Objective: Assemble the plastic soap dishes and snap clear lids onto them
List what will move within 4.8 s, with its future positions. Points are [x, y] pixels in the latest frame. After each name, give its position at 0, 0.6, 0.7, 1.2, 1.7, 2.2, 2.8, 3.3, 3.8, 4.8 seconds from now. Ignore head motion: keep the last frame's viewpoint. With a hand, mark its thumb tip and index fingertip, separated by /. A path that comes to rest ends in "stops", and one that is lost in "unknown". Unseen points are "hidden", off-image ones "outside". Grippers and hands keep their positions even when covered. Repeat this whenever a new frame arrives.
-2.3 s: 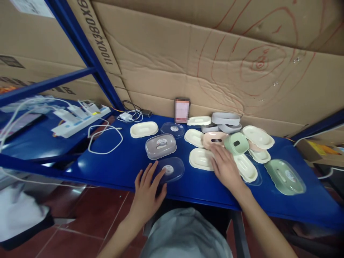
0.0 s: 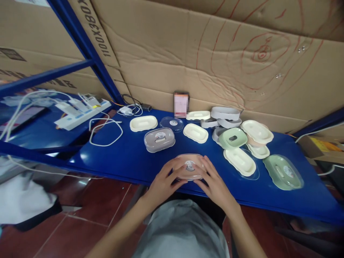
clear plastic lid: [190, 166] [286, 155] [313, 150] [287, 149] stops
pink slotted soap tray: [190, 168] [283, 157] [310, 151] [286, 151] stops
cream soap dish base: [144, 123] [144, 123] [144, 123] [145, 125] [176, 156] [166, 158] [162, 158] stops
cream soap dish base: [240, 161] [240, 161] [240, 161] [240, 161] [234, 158] [200, 162] hidden hidden hidden hidden
green slotted soap tray: [233, 138] [233, 138] [233, 138] [233, 138] [233, 138] [232, 137] [201, 163] [197, 167] [202, 171] [200, 172]
clear plastic lid: [248, 170] [248, 170] [248, 170] [248, 170] [248, 170] [248, 170] [248, 170] [242, 170] [223, 168] [200, 170]
left hand: [185, 179]/[187, 165] [149, 155]/[153, 143] [141, 142]/[144, 132] [142, 132]/[141, 130] [165, 169]/[169, 166] [167, 173]/[174, 167] [184, 172]/[189, 162] [170, 175]/[176, 167] [193, 184]/[194, 176] [194, 185]/[197, 169]
right hand: [197, 180]/[193, 165] [275, 171]/[302, 161] [296, 161]/[331, 156] [292, 154]/[296, 152] [230, 171]/[229, 164] [225, 149]/[225, 139] [197, 176]/[191, 167] [226, 177]/[229, 164] [241, 164]/[238, 157] [209, 185]/[203, 169]

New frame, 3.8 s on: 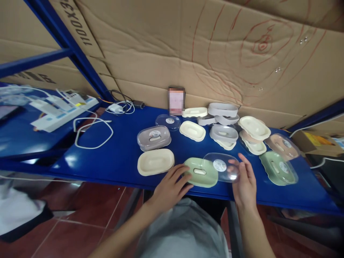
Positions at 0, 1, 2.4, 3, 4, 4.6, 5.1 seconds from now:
cream soap dish base: [156, 162] [156, 162] [156, 162] [181, 157] hidden hidden hidden
green slotted soap tray: [200, 172] [198, 173] [111, 155] [104, 155] stops
clear plastic lid: [221, 167] [198, 171] [109, 152] [100, 153] stops
grey slotted soap tray: [224, 133] [224, 133] [224, 133] [222, 138] [190, 166] [187, 166] [191, 168]
clear plastic lid: [168, 122] [168, 122] [168, 122] [168, 122] [167, 121] [181, 135] [192, 166]
left hand: [192, 185]/[192, 177] [192, 186]/[195, 170] [118, 162]/[98, 151] [176, 172]/[180, 165] [185, 180]/[187, 171] [183, 179]/[178, 154] [183, 182]/[184, 159]
right hand: [240, 162]/[236, 155] [207, 186]/[201, 170] [172, 184]/[166, 171] [225, 147]/[224, 140] [176, 129]/[169, 121] [194, 146]/[187, 133] [199, 184]/[194, 170]

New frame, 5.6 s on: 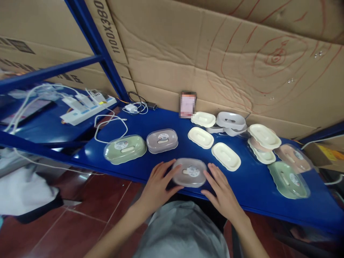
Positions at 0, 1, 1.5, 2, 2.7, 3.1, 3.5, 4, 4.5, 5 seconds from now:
grey slotted soap tray: [190, 173] [155, 143] stops
clear plastic lid: [190, 171] [155, 140] stops
cream soap dish base: [226, 156] [195, 169] [193, 166] hidden hidden hidden hidden hidden hidden hidden
grey slotted soap tray: [231, 120] [231, 120] [212, 148] [191, 166] [193, 166] [193, 166] [193, 170] [193, 170] [176, 170] [157, 150]
clear plastic lid: hidden hidden hidden hidden [215, 126] [222, 138] [194, 168] [194, 167] [176, 168] [156, 148]
left hand: [179, 183]/[180, 166] [186, 181]/[193, 171] [183, 179]/[188, 161] [184, 179]/[189, 170] [185, 180]/[189, 170] [184, 179]/[188, 167] [185, 182]/[186, 156] [185, 183]/[186, 162] [166, 181]/[165, 166] [157, 164]/[156, 151]
right hand: [205, 187]/[203, 170] [227, 151]/[224, 140] [218, 162]/[213, 154] [202, 174]/[194, 168] [207, 128]/[208, 122] [216, 142]/[215, 133] [205, 181]/[200, 173] [203, 187]/[191, 182] [210, 174]/[205, 160] [209, 160]/[205, 153]

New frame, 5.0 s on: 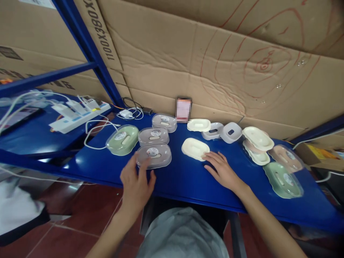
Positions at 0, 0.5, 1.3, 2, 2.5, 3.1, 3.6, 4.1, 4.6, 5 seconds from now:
grey slotted soap tray: [154, 156] [148, 148] stops
clear plastic lid: [153, 154] [148, 145] stops
cream soap dish base: [196, 149] [193, 163] hidden hidden hidden hidden hidden hidden hidden hidden
grey slotted soap tray: [231, 132] [226, 140] [190, 165] [191, 166] [191, 167] [191, 168] [191, 170] [191, 171] [176, 162] [170, 162]
clear plastic lid: hidden hidden [220, 143] [220, 143] [220, 143] [217, 157] [192, 168] [193, 168] [177, 159] [171, 160]
grey slotted soap tray: [213, 131] [213, 131] [213, 131] [213, 131] [213, 131] [213, 131] [213, 131] [213, 131] [208, 146] [208, 163]
left hand: [154, 171]/[153, 158] [185, 177]/[188, 173] [183, 178]/[182, 169] [184, 179]/[188, 169] [184, 179]/[188, 171] [184, 180]/[186, 168] [184, 182]/[183, 161] [184, 182]/[184, 164] [168, 175]/[166, 161] [197, 186]/[207, 174]
right hand: [207, 165]/[202, 157] [221, 152]/[221, 146] [208, 176]/[200, 166] [207, 173]/[202, 157] [205, 176]/[199, 162] [221, 168]/[220, 155] [197, 183]/[190, 170] [199, 185]/[193, 168] [211, 158]/[206, 150] [218, 143]/[212, 136]

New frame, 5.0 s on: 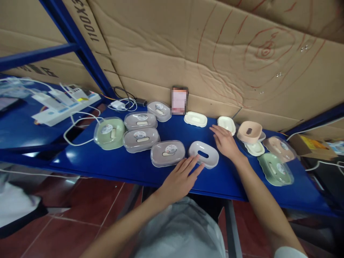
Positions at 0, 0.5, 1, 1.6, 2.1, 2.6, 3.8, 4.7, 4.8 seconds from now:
grey slotted soap tray: [204, 154] [198, 169] [207, 164] [204, 164] [203, 164] [201, 169] [204, 162] [199, 137] [199, 137]
cream soap dish base: [196, 119] [203, 142] [209, 177] hidden hidden hidden hidden hidden hidden
clear plastic lid: hidden hidden hidden hidden [229, 136] [235, 153] [204, 160] [200, 135] [200, 135]
pink slotted soap tray: [249, 131] [249, 131] [249, 131] [249, 131] [249, 131] [249, 131] [249, 131] [224, 154] [214, 166]
left hand: [193, 177]/[203, 166] [189, 181]/[197, 180] [204, 178]/[210, 173] [196, 180]/[203, 173] [197, 181]/[203, 174] [194, 181]/[197, 177] [191, 179]/[198, 166] [189, 183]/[200, 174] [189, 183]/[205, 175]
right hand: [215, 135]/[209, 128] [210, 150]/[208, 146] [218, 180]/[219, 163] [219, 167]/[214, 155] [222, 140]/[226, 131] [226, 160]/[231, 155] [208, 175]/[201, 163] [227, 170]/[223, 163] [229, 183]/[221, 177]

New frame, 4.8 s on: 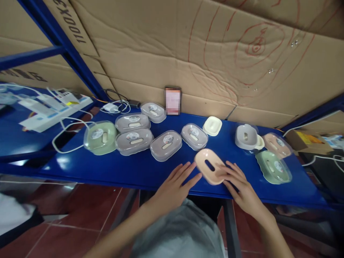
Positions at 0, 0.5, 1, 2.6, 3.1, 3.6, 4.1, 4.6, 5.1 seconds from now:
pink slotted soap tray: [210, 166] [194, 173] [191, 169] [192, 174] stops
grey slotted soap tray: [246, 136] [239, 134] [201, 121] stops
cream soap dish base: [259, 143] [259, 143] [235, 152] hidden hidden hidden hidden hidden hidden
left hand: [185, 185]/[201, 175] [187, 185]/[194, 181] [185, 183]/[190, 177] stops
right hand: [225, 183]/[217, 177] [238, 144]/[237, 138] [230, 162]/[228, 157] unknown

